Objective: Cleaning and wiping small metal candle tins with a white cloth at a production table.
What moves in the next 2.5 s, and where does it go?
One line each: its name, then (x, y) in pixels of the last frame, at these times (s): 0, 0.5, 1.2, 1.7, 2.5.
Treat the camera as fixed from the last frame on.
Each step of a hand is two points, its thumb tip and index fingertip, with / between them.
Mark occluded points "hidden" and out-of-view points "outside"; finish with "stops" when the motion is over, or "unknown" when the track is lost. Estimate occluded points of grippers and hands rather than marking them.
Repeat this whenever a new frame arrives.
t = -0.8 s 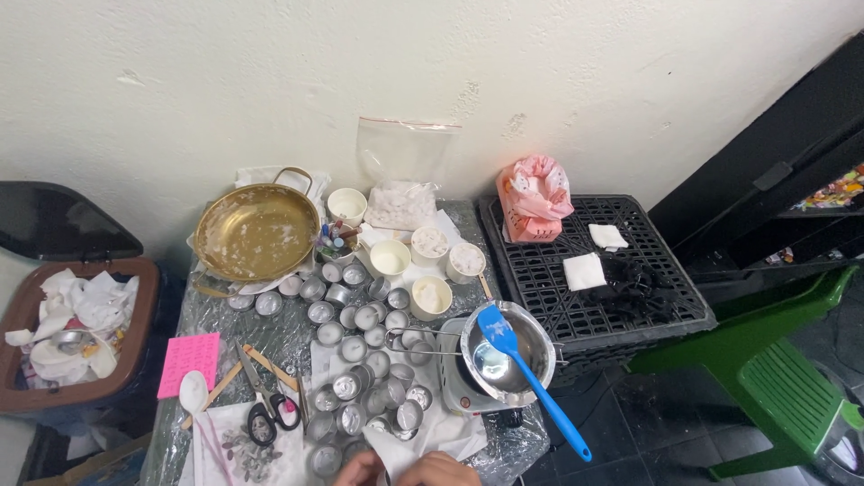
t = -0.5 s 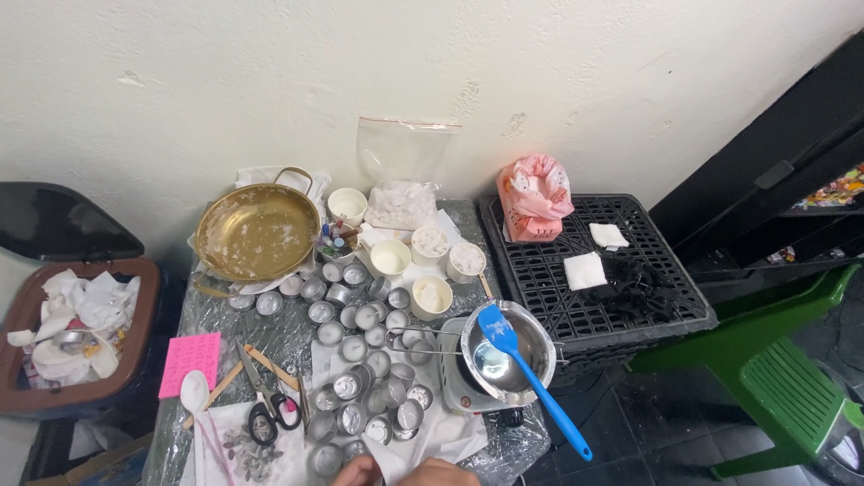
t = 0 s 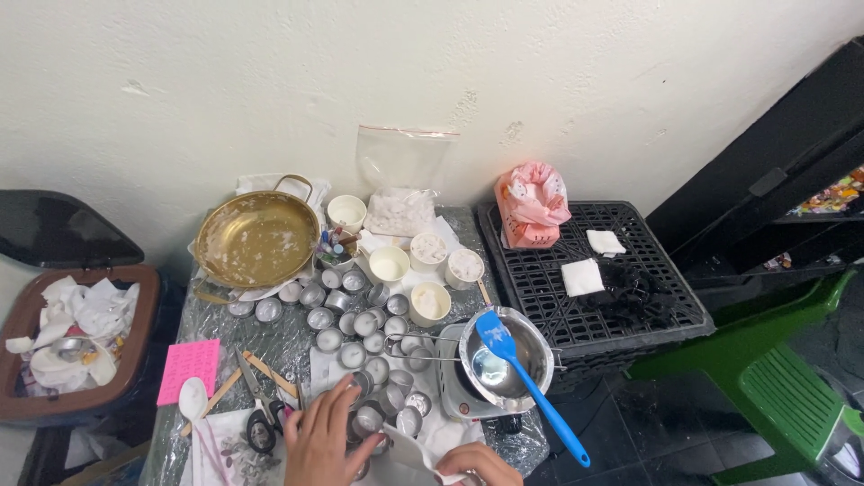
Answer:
white cloth: (412, 459) (399, 464) (394, 420) (392, 410) (385, 429)
small metal candle tin: (320, 319) (312, 320) (345, 434) (359, 442) hidden
left hand: (374, 432)/(351, 387) (308, 338)/(304, 327) (358, 451)/(327, 415) (365, 462)/(346, 418) (382, 469)/(369, 419)
right hand: (444, 473)/(448, 469) (449, 477)/(450, 473) (437, 437)/(441, 433) (430, 448)/(433, 420) (400, 477)/(395, 450)

